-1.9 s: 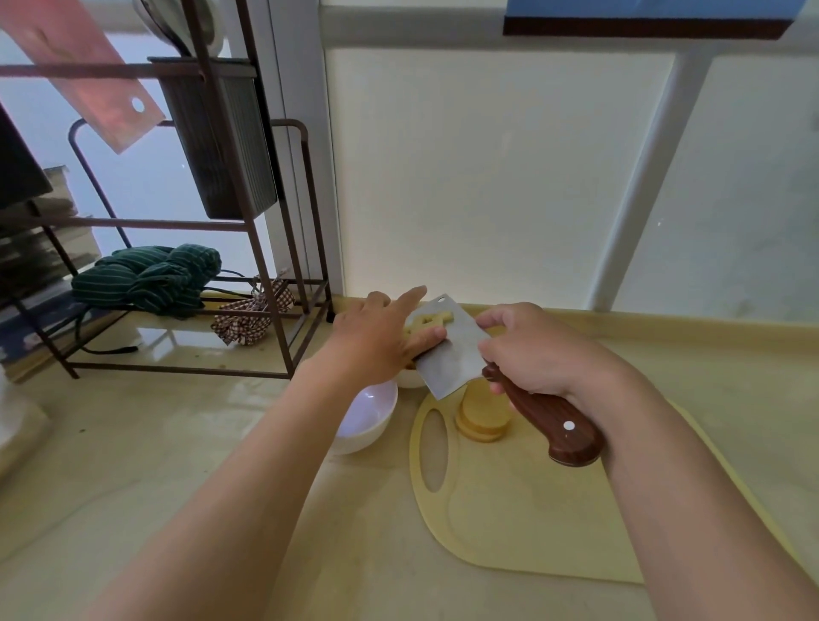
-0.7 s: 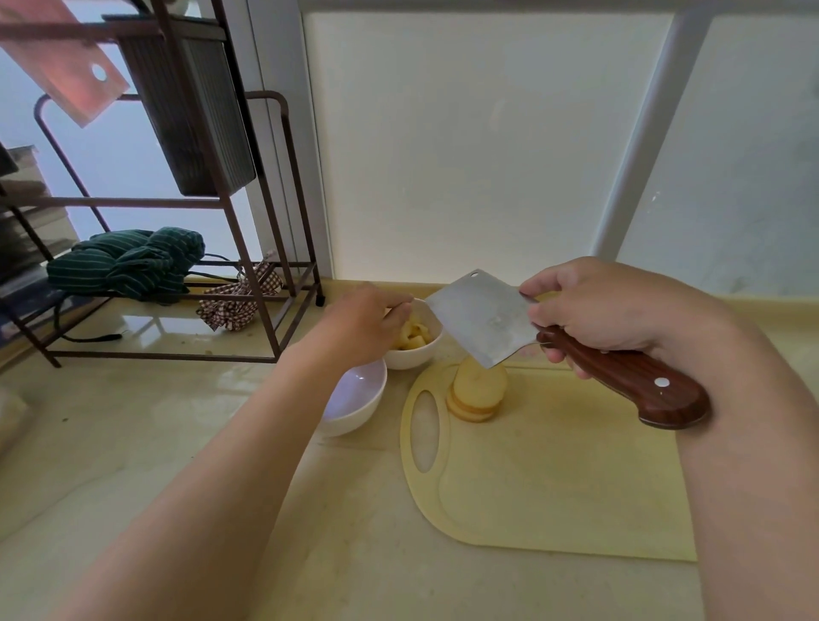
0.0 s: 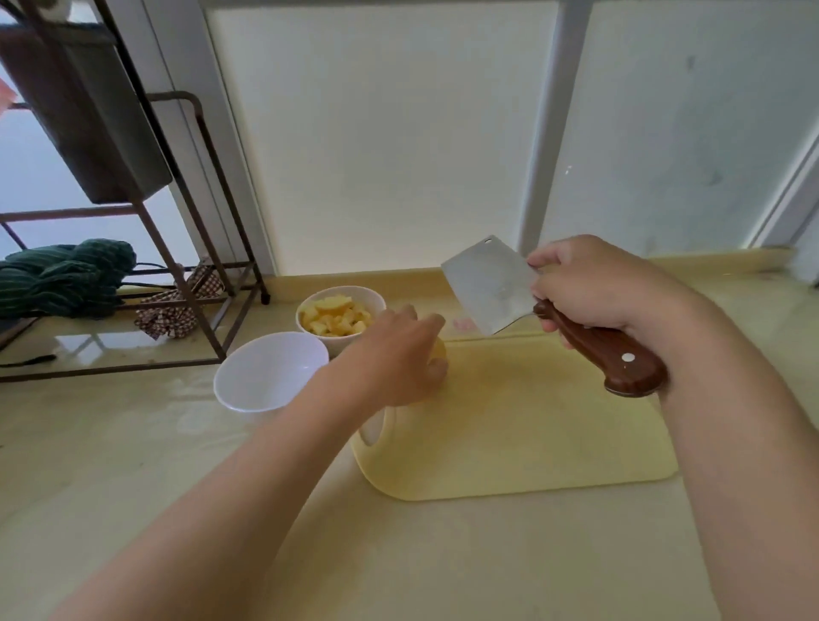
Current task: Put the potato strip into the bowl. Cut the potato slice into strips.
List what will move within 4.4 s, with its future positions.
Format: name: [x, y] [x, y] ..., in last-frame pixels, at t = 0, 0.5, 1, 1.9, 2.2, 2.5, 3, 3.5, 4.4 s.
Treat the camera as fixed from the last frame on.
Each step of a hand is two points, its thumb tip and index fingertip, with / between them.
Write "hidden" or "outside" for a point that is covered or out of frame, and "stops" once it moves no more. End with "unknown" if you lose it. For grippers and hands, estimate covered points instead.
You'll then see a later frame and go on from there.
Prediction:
cleaver with brown wooden handle: [509, 293] [556, 336] [569, 339] [576, 362] [584, 366] [581, 371] [577, 369] [579, 374] [569, 388]
potato slice: [433, 355] [422, 351] [435, 345] [504, 401] [515, 403] [515, 402] [527, 411] [530, 414] [534, 415]
left hand: [442, 355]/[434, 327] [447, 365]/[440, 320] [456, 361]/[457, 299] [506, 424]/[508, 385] [520, 426]/[516, 391] [533, 432]/[530, 396] [545, 436]/[549, 419] [543, 433]/[550, 428] [541, 432]/[551, 426]
right hand: [544, 283]/[515, 264] [592, 332]/[571, 304] [607, 336]/[585, 303] [613, 352]/[589, 315] [624, 358]/[596, 328] [616, 368]/[588, 344] [613, 388]/[561, 315] [613, 389]/[560, 304] [603, 407]/[551, 317]

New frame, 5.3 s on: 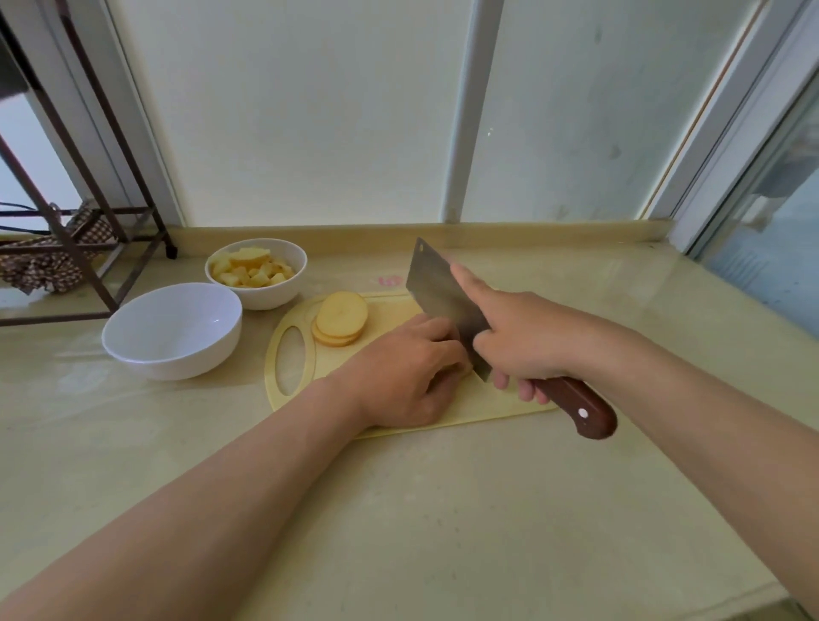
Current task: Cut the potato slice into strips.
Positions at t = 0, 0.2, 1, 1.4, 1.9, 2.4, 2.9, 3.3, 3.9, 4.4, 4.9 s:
cleaver with brown wooden handle: [462, 315] [468, 322] [476, 333] [487, 346] [453, 321] [466, 329] [481, 346] [458, 330] [475, 335] [470, 343] [463, 351]
left hand: [455, 373]/[461, 371] [450, 371]/[449, 372] [448, 372]/[455, 371] [450, 372]/[458, 369] [445, 374]/[455, 376] [449, 370]/[454, 375] [451, 368]/[450, 374] [455, 371]/[457, 377] [449, 370]/[441, 380] stops
right hand: [490, 334]/[447, 252] [499, 340]/[448, 255] [510, 347]/[455, 258] [523, 363]/[459, 278] [486, 343]/[434, 259] [509, 347]/[446, 257] [518, 361]/[458, 272] [491, 355]/[435, 272] [517, 350]/[458, 265] [510, 359]/[451, 272] [504, 367]/[443, 280]

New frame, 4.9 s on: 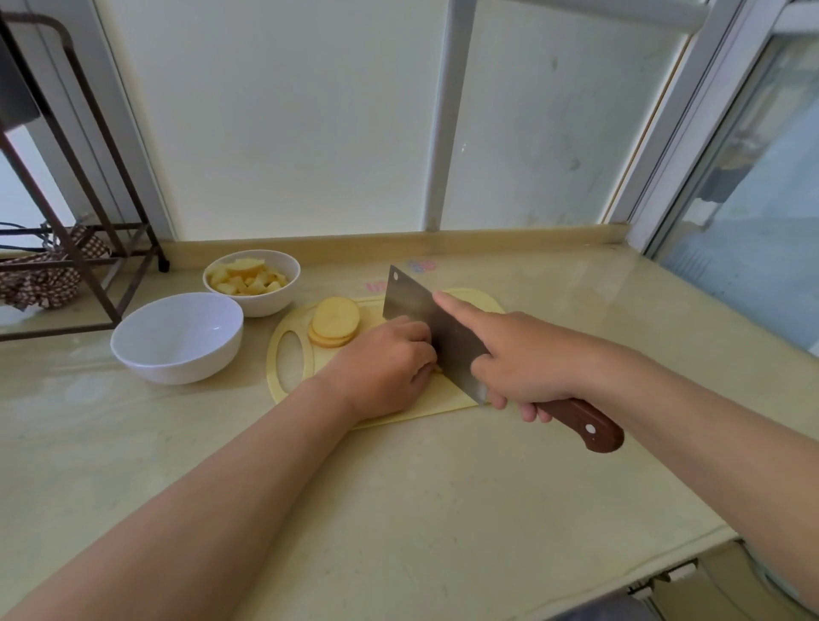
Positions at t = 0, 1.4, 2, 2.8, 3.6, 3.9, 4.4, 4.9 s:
cleaver with brown wooden handle: [450, 343] [491, 315] [495, 307] [496, 304] [494, 306] [495, 306] [494, 305] [498, 290]
potato slice: [436, 366] [431, 344] [438, 345] [444, 351] [446, 356] [442, 355] [451, 355] [452, 358]
left hand: [434, 360]/[427, 370] [462, 377]/[425, 294] [459, 369]/[432, 303] [449, 364]/[452, 331] [426, 344]/[427, 354] [434, 365]/[424, 330] [436, 364]/[424, 369] [439, 287]/[447, 296]
right hand: [487, 355]/[429, 281] [516, 331]/[497, 276] [517, 324]/[505, 275] [518, 322]/[501, 275] [517, 323]/[502, 276] [517, 323]/[500, 276] [518, 323]/[502, 276] [524, 314]/[505, 267]

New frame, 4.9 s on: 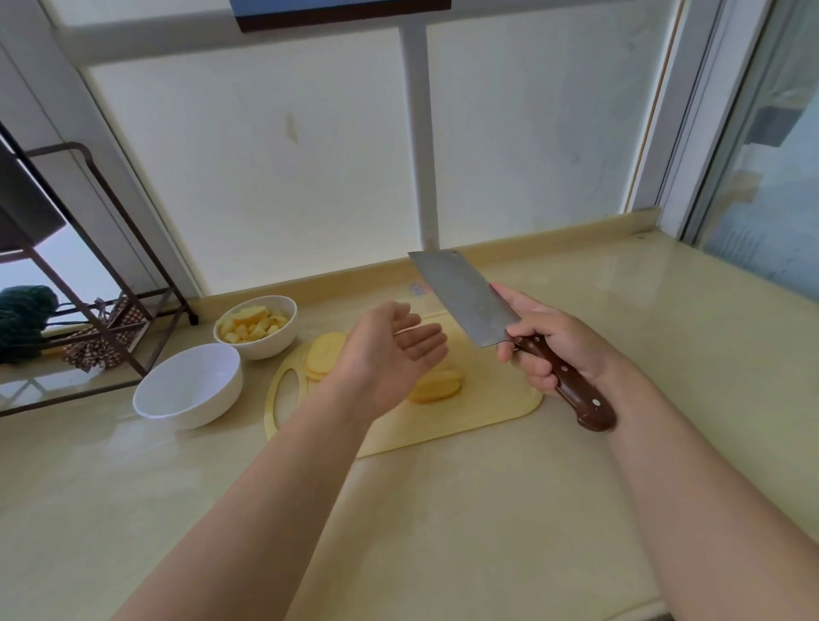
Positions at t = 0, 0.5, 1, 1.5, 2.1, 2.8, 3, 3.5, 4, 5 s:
cleaver with brown wooden handle: [479, 310] [468, 317] [486, 305] [484, 312] [487, 352] [451, 363] [458, 368] [435, 349] [446, 343] [423, 348]
left hand: [413, 315]/[427, 322] [404, 293]/[447, 302] [386, 310]/[406, 314] [436, 399]/[448, 373] [427, 399]/[440, 383] [424, 399]/[427, 394] [424, 398]/[428, 394] [427, 396]/[438, 393] [418, 397]/[426, 383] [417, 400]/[425, 383]
right hand: [508, 331]/[484, 285] [497, 338]/[474, 289] [509, 327]/[489, 280] [509, 333]/[487, 290] [513, 363]/[478, 291] [480, 374]/[433, 299] [486, 377]/[438, 303] [459, 367]/[429, 294] [476, 357]/[438, 285] [449, 365]/[416, 291]

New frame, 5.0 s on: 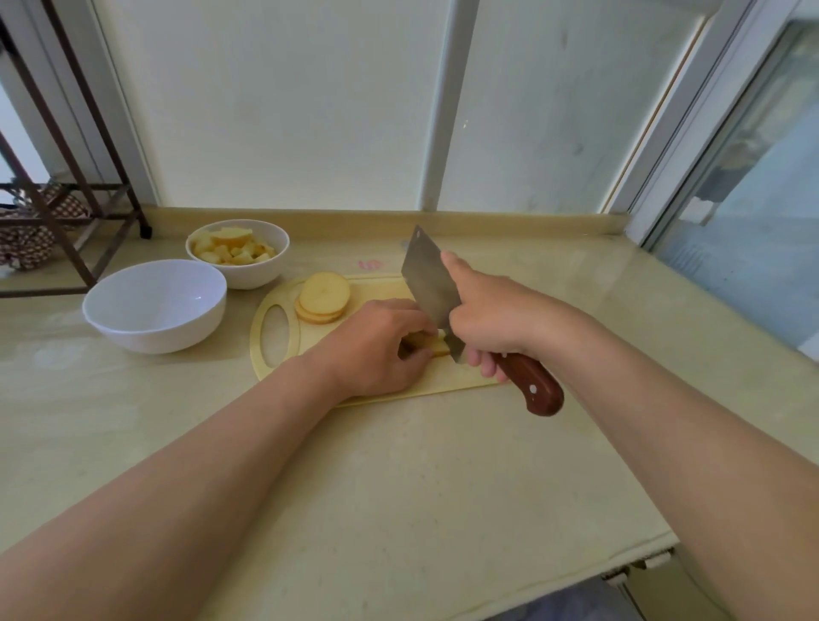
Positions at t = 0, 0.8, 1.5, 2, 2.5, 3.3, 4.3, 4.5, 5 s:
cleaver with brown wooden handle: [442, 301] [455, 312] [427, 298] [444, 301] [442, 321] [488, 306] [482, 339] [471, 344] [457, 352]
left hand: [428, 352]/[436, 336] [420, 347]/[420, 341] [414, 348]/[420, 339] [406, 336]/[408, 341] [405, 337]/[407, 342] [406, 338]/[407, 339] [426, 320]/[414, 284] [429, 323]/[416, 288] [428, 326]/[423, 297]
right hand: [471, 320]/[438, 241] [492, 328]/[445, 238] [457, 326]/[425, 245] [483, 318]/[442, 233] [474, 339]/[433, 254] [520, 319]/[488, 249] [499, 355]/[483, 326] [479, 353]/[486, 323] [461, 358]/[456, 326]

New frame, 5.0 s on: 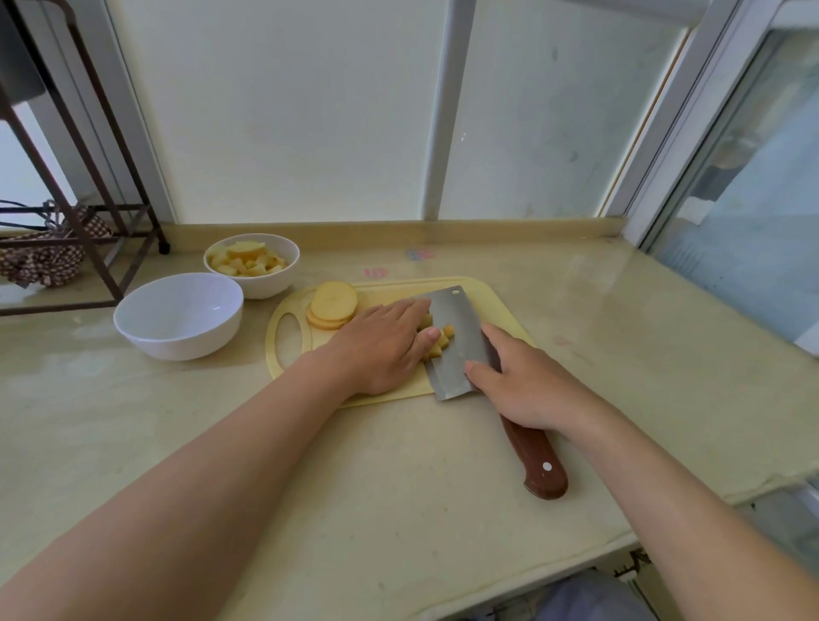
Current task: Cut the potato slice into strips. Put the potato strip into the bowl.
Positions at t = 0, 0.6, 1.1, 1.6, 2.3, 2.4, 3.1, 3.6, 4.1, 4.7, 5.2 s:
cleaver with brown wooden handle: [461, 353] [458, 354] [465, 343] [457, 354] [460, 355] [461, 355] [464, 355] [468, 334] [348, 283] [234, 298] [280, 292]
left hand: [433, 329]/[427, 302] [405, 270]/[419, 300] [454, 311]/[447, 301] [395, 290]/[414, 279] [460, 321]/[460, 336] [462, 322]/[469, 329] [471, 317]/[465, 343] [484, 298]/[469, 324] [351, 242]/[345, 264] [208, 255]/[201, 292] [174, 267]/[205, 268]
right hand: [465, 358]/[460, 329] [477, 357]/[477, 352] [477, 354]/[480, 342] [478, 353]/[478, 344] [484, 355]/[479, 333] [484, 356]/[479, 331] [488, 358]/[474, 337] [494, 337]/[468, 310] [368, 278]/[349, 271] [274, 295]/[227, 286] [316, 284]/[288, 257]

